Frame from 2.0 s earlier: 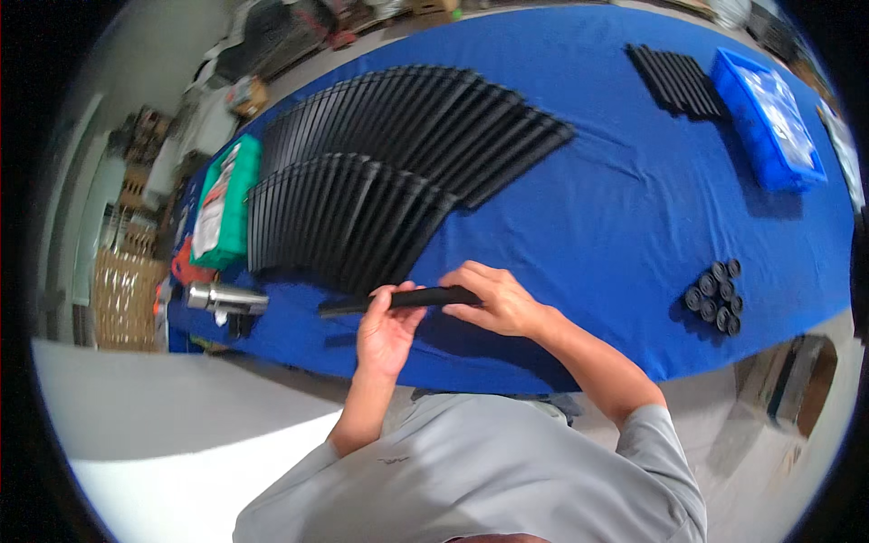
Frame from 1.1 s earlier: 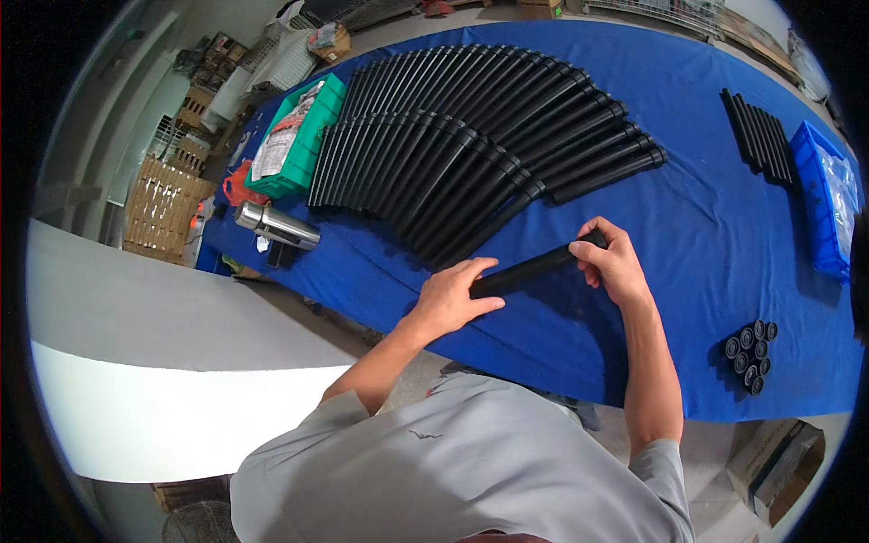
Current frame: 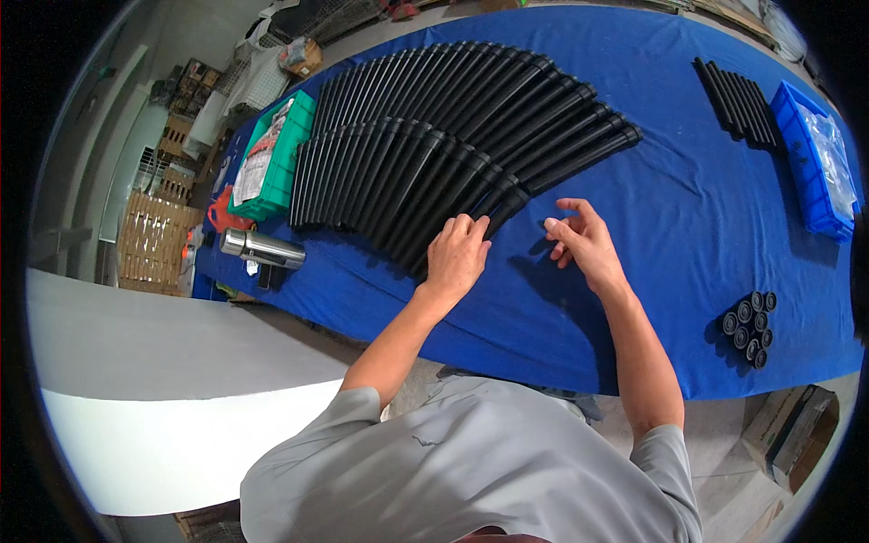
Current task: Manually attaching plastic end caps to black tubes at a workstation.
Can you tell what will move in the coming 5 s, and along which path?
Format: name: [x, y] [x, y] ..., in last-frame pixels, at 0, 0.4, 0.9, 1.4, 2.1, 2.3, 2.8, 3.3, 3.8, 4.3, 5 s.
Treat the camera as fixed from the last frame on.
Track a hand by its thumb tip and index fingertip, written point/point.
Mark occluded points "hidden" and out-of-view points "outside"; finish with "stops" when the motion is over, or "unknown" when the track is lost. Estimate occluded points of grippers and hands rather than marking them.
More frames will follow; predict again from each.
bunch of black tubes: [722, 100] [722, 100] [722, 100] [722, 100] [722, 100] [722, 100] [722, 100] [721, 98] [720, 99] [729, 103] [696, 243]
left hand: [486, 243]/[484, 219] [495, 238]/[490, 212] [631, 211]/[636, 200] [637, 229]/[637, 219] [637, 232]/[637, 222] [638, 232]/[637, 221] [638, 233]/[637, 221] [638, 233]/[637, 221] [637, 234]/[636, 222] [643, 234]/[642, 222] [635, 188]/[626, 163]
right hand: [548, 219]/[557, 204] [554, 218]/[557, 212] [719, 172]/[719, 165] [765, 143]/[756, 154] [772, 150]/[760, 160] [771, 147]/[758, 155] [772, 150]/[758, 157] [767, 147]/[755, 155] [766, 143]/[749, 145] [763, 143]/[752, 133] [759, 218]/[745, 224]

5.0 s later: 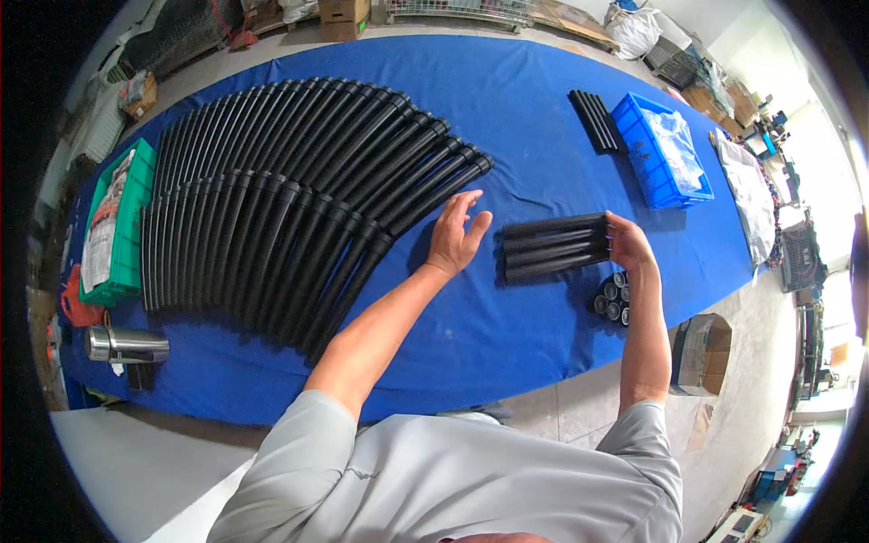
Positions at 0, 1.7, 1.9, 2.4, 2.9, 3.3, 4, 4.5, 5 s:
bunch of black tubes: [554, 248] [504, 268] [503, 267] [504, 268] [507, 266] [505, 265] [493, 259] stops
bunch of black tubes: [593, 122] [596, 126] [593, 124] [593, 124] [605, 168] [616, 208] [558, 295] [535, 288] [539, 290]
left hand: [492, 213]/[480, 190] [508, 307]/[525, 281] [509, 305]/[524, 280] [507, 307]/[524, 281] [516, 296]/[532, 270] [519, 294]/[530, 261] [503, 278]/[515, 248] [516, 293]/[514, 249] [520, 304]/[535, 266]
right hand: [606, 211]/[593, 219] [638, 154]/[623, 161] [635, 149]/[620, 158] [622, 146]/[611, 141] [641, 181]/[633, 179] [659, 187]/[654, 191] [576, 227]/[575, 235] [543, 223]/[543, 219] [544, 221]/[546, 213]

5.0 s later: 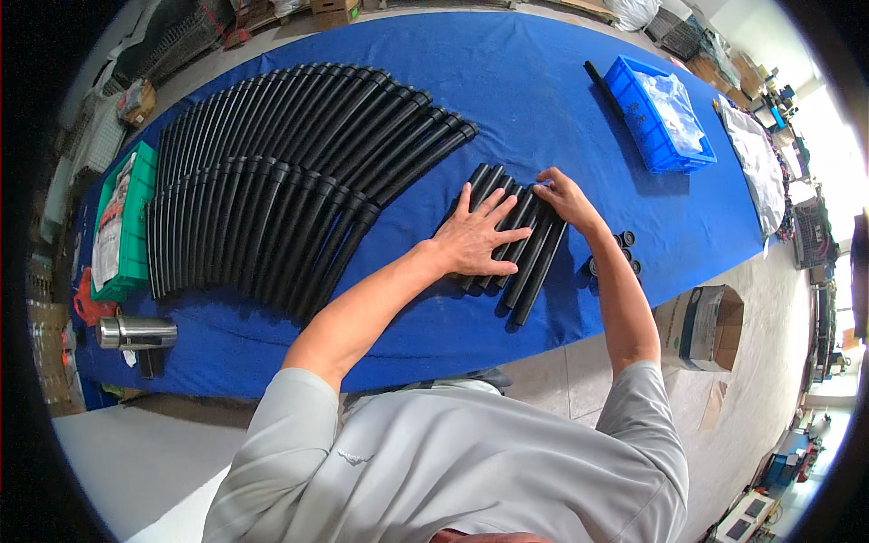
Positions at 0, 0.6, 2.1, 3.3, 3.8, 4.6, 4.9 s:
bunch of black tubes: [482, 228] [485, 230] [475, 230] [487, 233] [481, 228] [523, 162] [534, 140]
bunch of black tubes: [530, 254] [533, 250] [535, 247] [538, 249] [532, 244] [567, 185] [573, 165]
single black tube: [603, 91] [603, 91] [599, 90] [404, 243] [404, 243] hidden hidden
left hand: [513, 270]/[527, 230] [511, 277]/[527, 238] [522, 282]/[534, 242] [524, 264]/[533, 227] [487, 284]/[500, 222] [513, 218]/[538, 180] [525, 192]/[548, 157]
right hand: [535, 186]/[539, 178] [561, 187]/[558, 192] [609, 111]/[615, 122] [462, 172]/[462, 153] [501, 310]/[544, 258] [526, 219]/[548, 193] [534, 195]/[557, 169]

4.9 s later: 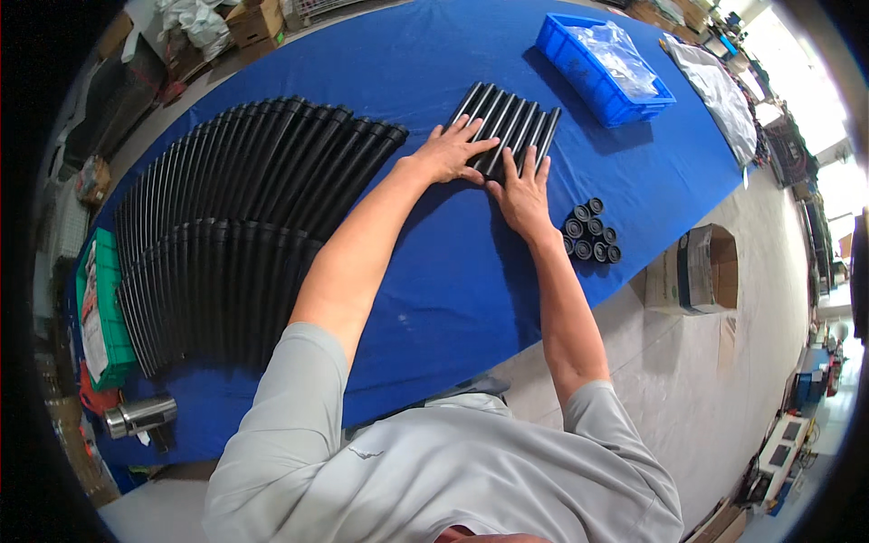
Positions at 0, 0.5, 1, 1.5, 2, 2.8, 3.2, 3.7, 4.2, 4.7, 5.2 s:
single black tube: hidden hidden [364, 264] [368, 266] [365, 278] [360, 272] [360, 272] [360, 272] [360, 272] [357, 270] [395, 334]
round black plastic end cap: hidden hidden [607, 194] [505, 215] [493, 226] stops
left hand: [479, 182]/[496, 140] [403, 258]/[392, 224] [355, 313]/[344, 295] [364, 312]/[349, 292] [363, 333]/[344, 314] [304, 357]/[294, 348] [306, 358]/[294, 350] [310, 353]/[294, 334] [306, 351]/[288, 337] [361, 317]/[345, 293] [364, 370]/[361, 338]
right hand: [489, 183]/[507, 151] [594, 184]/[604, 172] [595, 186]/[612, 193] [500, 225]/[491, 193] [427, 269]/[419, 244] [424, 271]/[421, 259] [425, 268]/[422, 258] [427, 267]/[423, 257] [427, 268]/[424, 260] [425, 264]/[422, 255] [425, 325]/[406, 296]

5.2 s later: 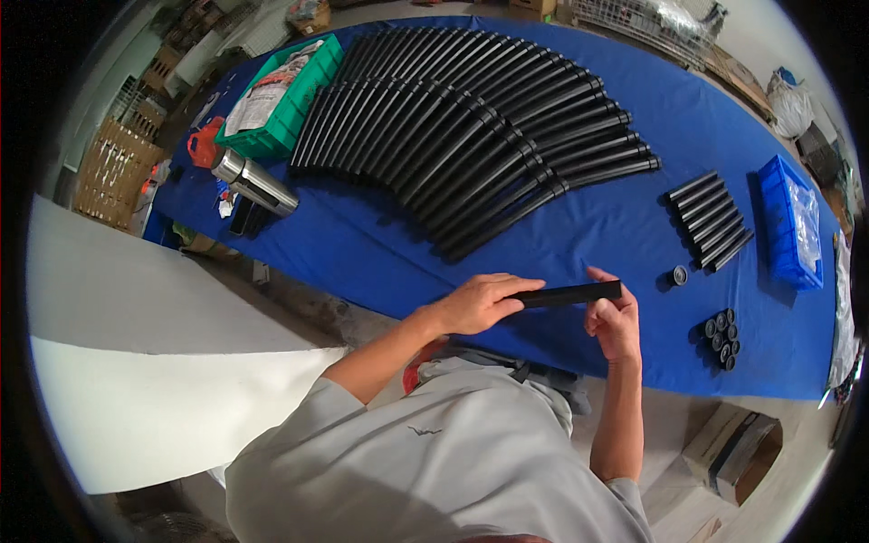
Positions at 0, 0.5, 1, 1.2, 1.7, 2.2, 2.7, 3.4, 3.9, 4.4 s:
single black tube: [554, 296] [492, 316] [486, 320] [486, 326] [487, 316] [500, 300] [504, 298] [503, 287] [503, 275] [520, 259]
left hand: [519, 302]/[539, 276] [478, 326]/[477, 301] [482, 331]/[481, 314] [477, 331]/[473, 315] [477, 332]/[473, 320] [502, 309]/[492, 315] [502, 308]/[496, 312] [501, 299]/[497, 304] [502, 287]/[496, 299] [518, 264]/[516, 282]
right hand: [594, 302]/[589, 273] [530, 342]/[525, 306] [523, 338]/[519, 309] [513, 345]/[516, 317] [523, 331]/[523, 309] [588, 338]/[591, 341] [585, 332]/[592, 344] [584, 332]/[592, 342] [585, 328]/[591, 337] [554, 391]/[558, 391]

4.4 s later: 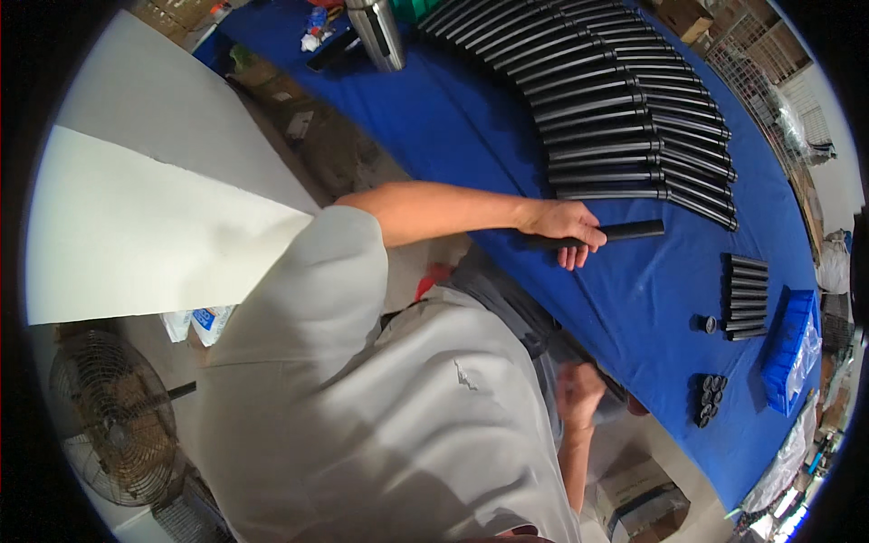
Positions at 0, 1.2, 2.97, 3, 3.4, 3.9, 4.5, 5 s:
single black tube: [597, 235] [559, 253] [577, 223] [584, 225] [572, 220] [590, 219] [593, 239] [578, 237]
left hand: [605, 239]/[589, 253] [564, 261]/[542, 270] [593, 230]/[572, 235] [596, 231]/[575, 237] [587, 224]/[569, 232] [600, 223]/[580, 231] [605, 247]/[581, 253] [585, 250]/[559, 252]
right hand: [563, 370]/[567, 372] [536, 282]/[538, 265] [577, 354]/[583, 345] [577, 354]/[583, 346] [602, 343]/[607, 337] [585, 337]/[593, 329] [568, 367]/[571, 358] [563, 396]/[568, 390]

